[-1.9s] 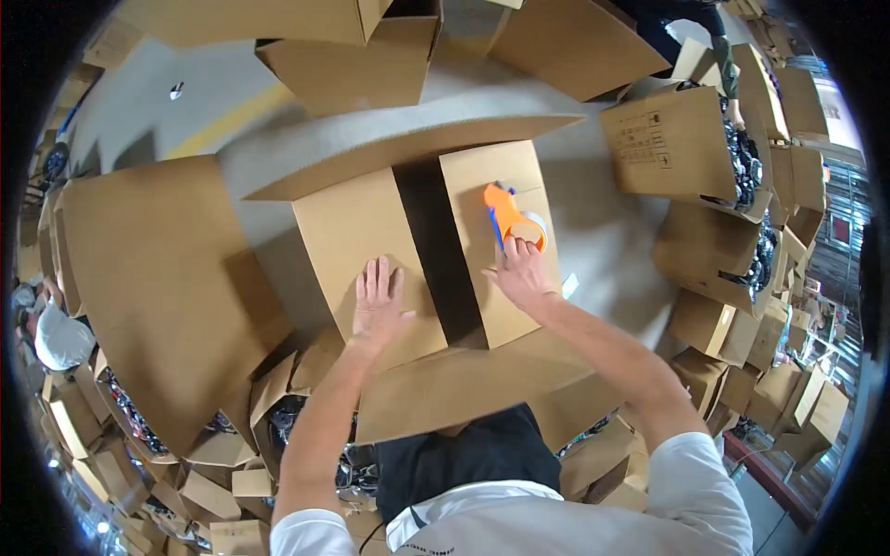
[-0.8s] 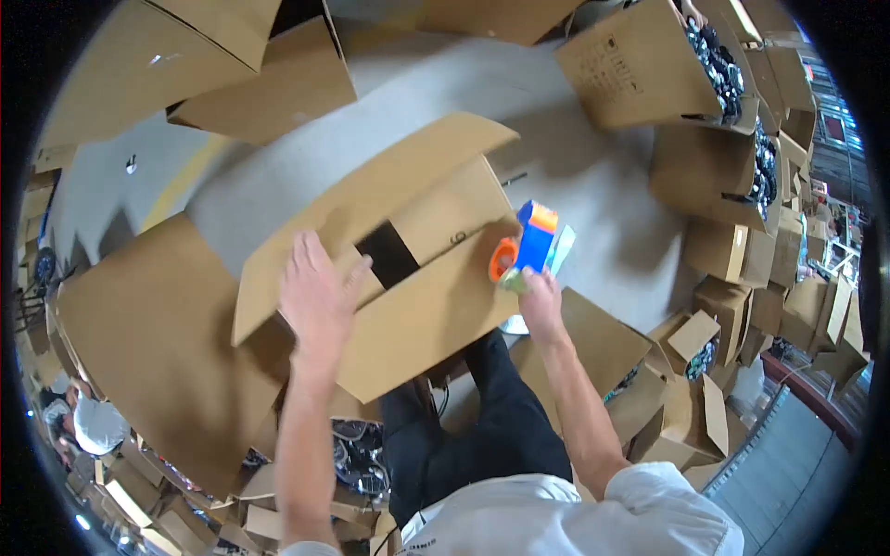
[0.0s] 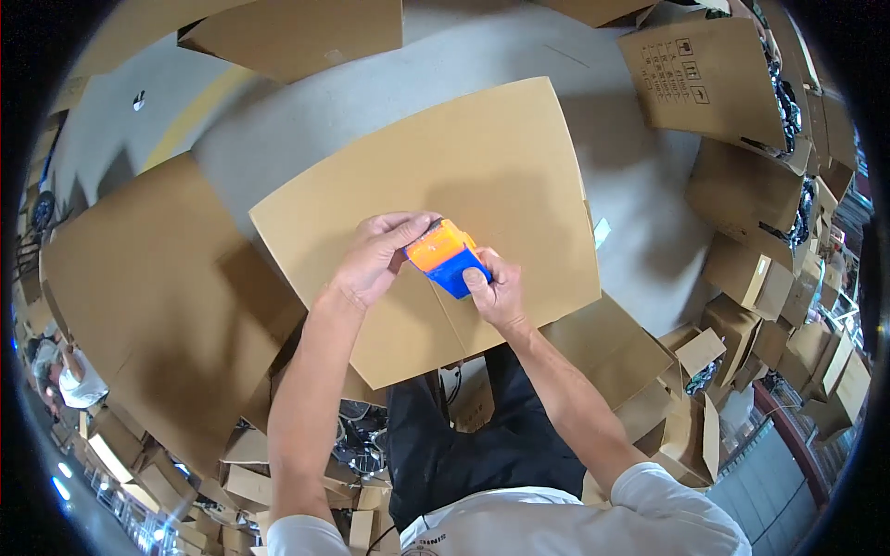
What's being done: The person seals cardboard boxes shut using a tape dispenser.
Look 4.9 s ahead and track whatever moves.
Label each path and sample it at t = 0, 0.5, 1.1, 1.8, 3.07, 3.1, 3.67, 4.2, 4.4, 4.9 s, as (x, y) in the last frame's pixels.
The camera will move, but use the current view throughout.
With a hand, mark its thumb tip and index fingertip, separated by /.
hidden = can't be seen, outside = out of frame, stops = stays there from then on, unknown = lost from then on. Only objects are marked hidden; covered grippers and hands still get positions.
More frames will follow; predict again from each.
orange and blue tape dispenser: (448, 259) (427, 233) (434, 216) (447, 211) (469, 246) (473, 244) (408, 274) (378, 289) (465, 253) (595, 190)
brown cardboard box: (431, 229) (431, 229) (431, 229) (443, 248) (471, 215) (471, 215) (471, 215) (443, 241) (440, 236) (440, 230)
left hand: (418, 212)/(435, 218) (363, 73)/(360, 86) (269, 259)/(273, 271) (335, 299)/(317, 291) (340, 299)/(334, 285) (350, 298)/(344, 284) (291, 321)/(290, 315) (319, 278)/(350, 286) (304, 279)/(325, 287) (294, 287)/(303, 291)
right hand: (462, 270)/(472, 271) (437, 254)/(461, 272) (439, 231)/(458, 250) (456, 215)/(457, 235) (475, 214)/(492, 225) (476, 212)/(493, 223) (420, 274)/(443, 250) (405, 286)/(429, 264) (496, 269)/(513, 241) (585, 190)/(599, 191)

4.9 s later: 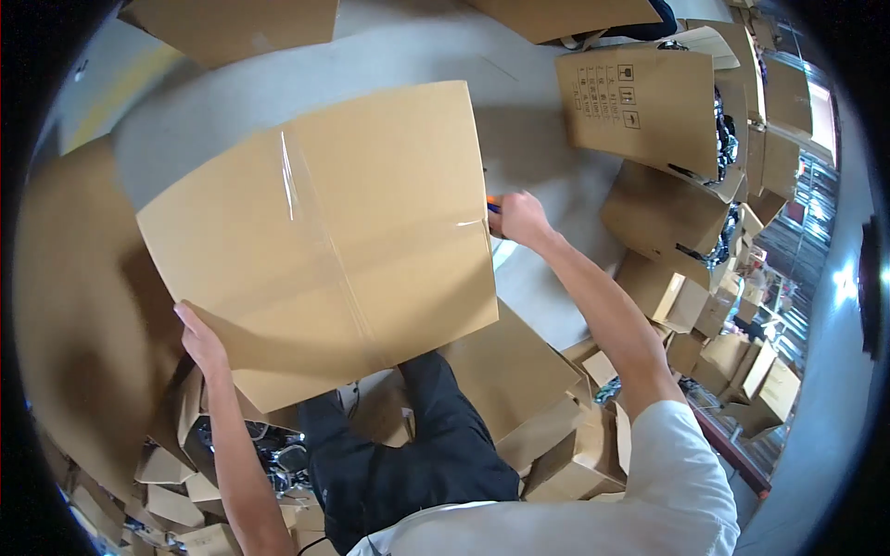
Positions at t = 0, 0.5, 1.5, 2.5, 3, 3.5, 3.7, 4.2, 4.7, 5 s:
orange and blue tape dispenser: (495, 208) (480, 302) (426, 280) (427, 373) (209, 308) (211, 275) (282, 365) (458, 394) (534, 397) (491, 369)
brown cardboard box: (327, 246) (345, 231) (365, 256) (297, 177) (297, 177) (303, 171) (284, 189) (434, 208) (769, 367) (643, 485)
left hand: (178, 306)/(189, 308) (443, 258)/(453, 265) (418, 91)/(370, 107) (365, 322)/(388, 326) (111, 190)/(118, 200) (161, 183)/(165, 199) (141, 200)/(144, 207) (189, 188)/(198, 163) (666, 526)/(684, 503) (449, 328)/(426, 301)
right hand: (484, 208)/(499, 209) (519, 300)/(516, 318) (436, 318)/(447, 319) (473, 382)/(472, 383) (220, 344)/(249, 341) (208, 310)/(233, 315) (286, 394)/(311, 387) (389, 332)/(385, 336) (521, 428)/(512, 427) (502, 364)/(485, 372)

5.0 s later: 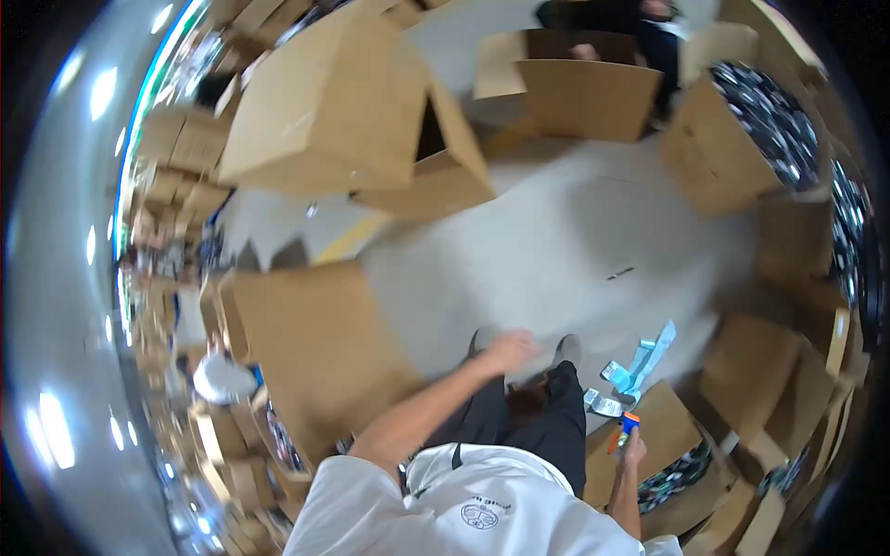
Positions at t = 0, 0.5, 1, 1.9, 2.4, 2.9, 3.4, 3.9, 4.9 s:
orange and blue tape dispenser: (626, 431) (681, 402) (572, 367) (398, 291) (533, 361) (553, 311) (598, 314) (497, 286) (516, 267)
brown cardboard box: (317, 354) (298, 344) (281, 347) (330, 381) (439, 363) (438, 371) (424, 365) (410, 348) (435, 331)
left hand: (525, 355)/(521, 345) (303, 409)/(302, 413) (304, 379)/(306, 385) (371, 423)/(374, 413) (418, 391)/(402, 383) (432, 380)/(421, 373) (371, 362)/(359, 348) (379, 359)/(368, 345) (453, 419)/(449, 413)
right hand: (634, 426)/(623, 435) (664, 394)/(666, 400) (570, 354)/(581, 361) (417, 349)/(426, 321) (537, 415)/(547, 382) (562, 361)/(565, 344) (589, 345)/(604, 337) (499, 293)/(507, 292) (519, 297)/(528, 265)

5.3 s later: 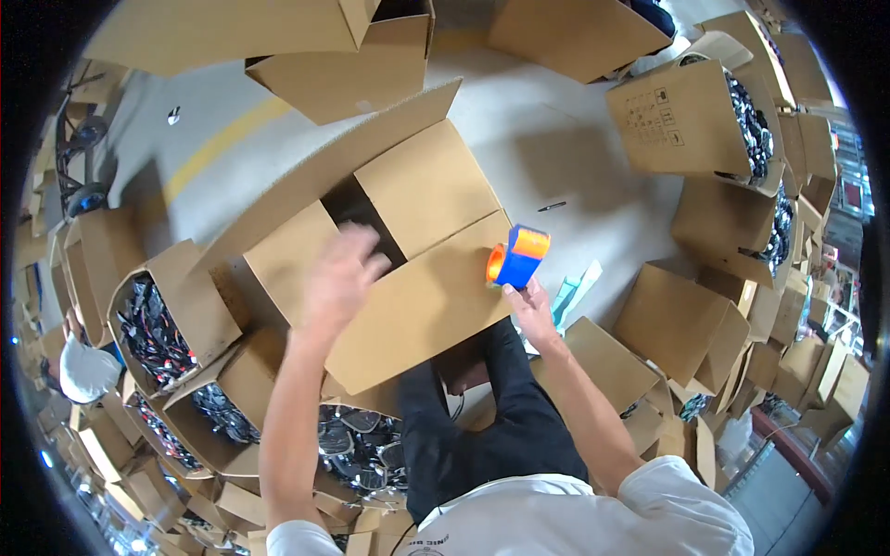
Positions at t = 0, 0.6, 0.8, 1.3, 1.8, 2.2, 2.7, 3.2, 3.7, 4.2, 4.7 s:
orange and blue tape dispenser: (517, 260) (519, 252) (409, 262) (372, 288) (352, 263) (365, 261) (373, 256) (392, 253) (470, 402) (442, 392) (396, 294)
brown cardboard box: (382, 250) (382, 262) (372, 266) (365, 263) (365, 263) (365, 263) (367, 284) (384, 276) (387, 291) (388, 281) (376, 278)
left hand: (364, 268)/(350, 241) (372, 300)/(338, 269) (365, 292)/(334, 267) (339, 256)/(353, 260) (325, 184)/(318, 188) (241, 275)/(243, 285) (318, 340)/(304, 334) (319, 325)/(302, 318) (307, 322)/(301, 314) (304, 324)/(301, 315) (344, 311)/(354, 302)
right hand: (506, 284)/(506, 263) (525, 270)/(515, 256) (433, 268)/(426, 286) (380, 295)/(393, 295) (360, 279)/(374, 286) (369, 270)/(387, 284) (376, 263)/(386, 276) (392, 259)/(401, 270) (468, 408)/(469, 411) (449, 367)/(470, 383) (392, 267)/(416, 271)

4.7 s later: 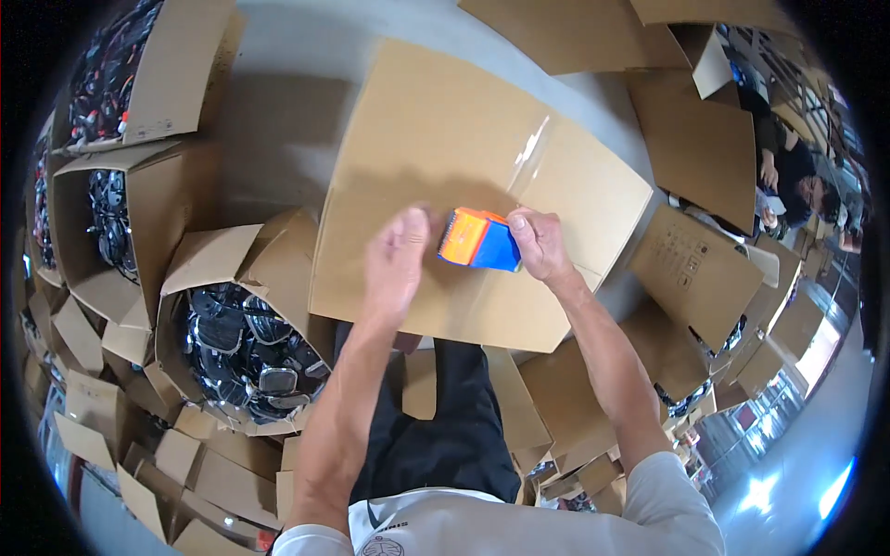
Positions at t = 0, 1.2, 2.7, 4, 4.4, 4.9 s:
orange and blue tape dispenser: (480, 240) (426, 227) (584, 353) (491, 346) (587, 330) (503, 282)
brown cardboard box: (473, 206) (476, 215) (587, 238) (536, 247) (581, 176) (583, 136)
left hand: (416, 211)/(424, 207) (348, 138)/(341, 169) (601, 317)/(587, 321) (631, 146)/(592, 123) (557, 183)/(525, 170) (480, 211)/(476, 213)
right hand: (513, 216)/(516, 237) (434, 246)/(465, 241) (603, 366)/(578, 367) (495, 363)/(489, 365) (596, 349)/(579, 361) (519, 317)/(518, 310)

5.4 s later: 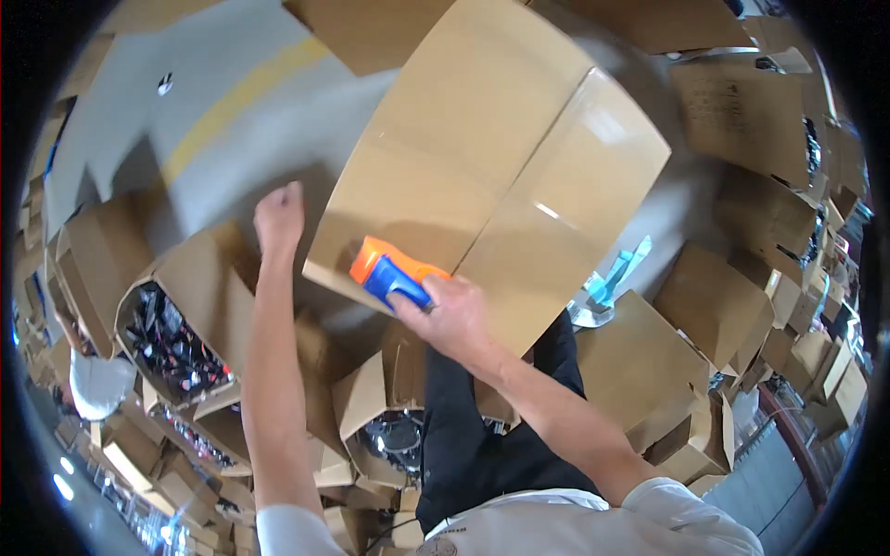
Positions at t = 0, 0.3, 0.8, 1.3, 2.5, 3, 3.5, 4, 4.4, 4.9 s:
orange and blue tape dispenser: (395, 277) (406, 325) (517, 321) (655, 371) (570, 431) (595, 417) (615, 415) (661, 276) (564, 170) (561, 185)
brown cardboard box: (494, 188) (478, 182) (620, 210) (783, 276) (642, 174) (716, 211) (707, 212) stops
left hand: (295, 181)/(294, 205) (277, 211)/(279, 218) (358, 181)/(341, 180) (755, 480)/(766, 470) (623, 192)/(575, 173) (752, 236)/(749, 234) (706, 369)/(694, 366) (665, 289)/(647, 283) (574, 178)/(548, 176) (568, 195)/(548, 196)
right hand: (396, 299)/(425, 291) (427, 353)/(448, 340) (513, 307)/(509, 312) (662, 352)/(645, 355) (578, 430)/(560, 439) (602, 416)/(586, 422) (617, 422)/(604, 416) (641, 338)/(628, 335) (571, 297)/(565, 296) (583, 295)/(583, 297)

